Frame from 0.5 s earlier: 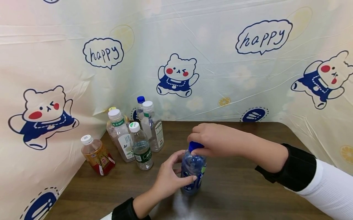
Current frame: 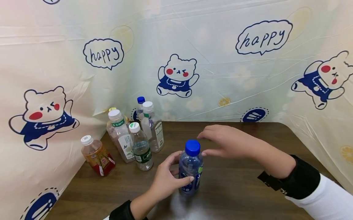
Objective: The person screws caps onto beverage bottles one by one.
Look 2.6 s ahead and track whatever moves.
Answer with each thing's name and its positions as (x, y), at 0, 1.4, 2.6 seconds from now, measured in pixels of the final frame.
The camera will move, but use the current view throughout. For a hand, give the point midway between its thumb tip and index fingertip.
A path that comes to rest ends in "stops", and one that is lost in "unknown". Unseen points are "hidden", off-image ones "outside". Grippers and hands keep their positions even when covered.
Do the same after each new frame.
blue plastic bottle with blue cap: (191, 169) (180, 148) (172, 135)
left hand: (188, 164) (176, 145) (169, 132)
right hand: (200, 149) (207, 173) (205, 175)

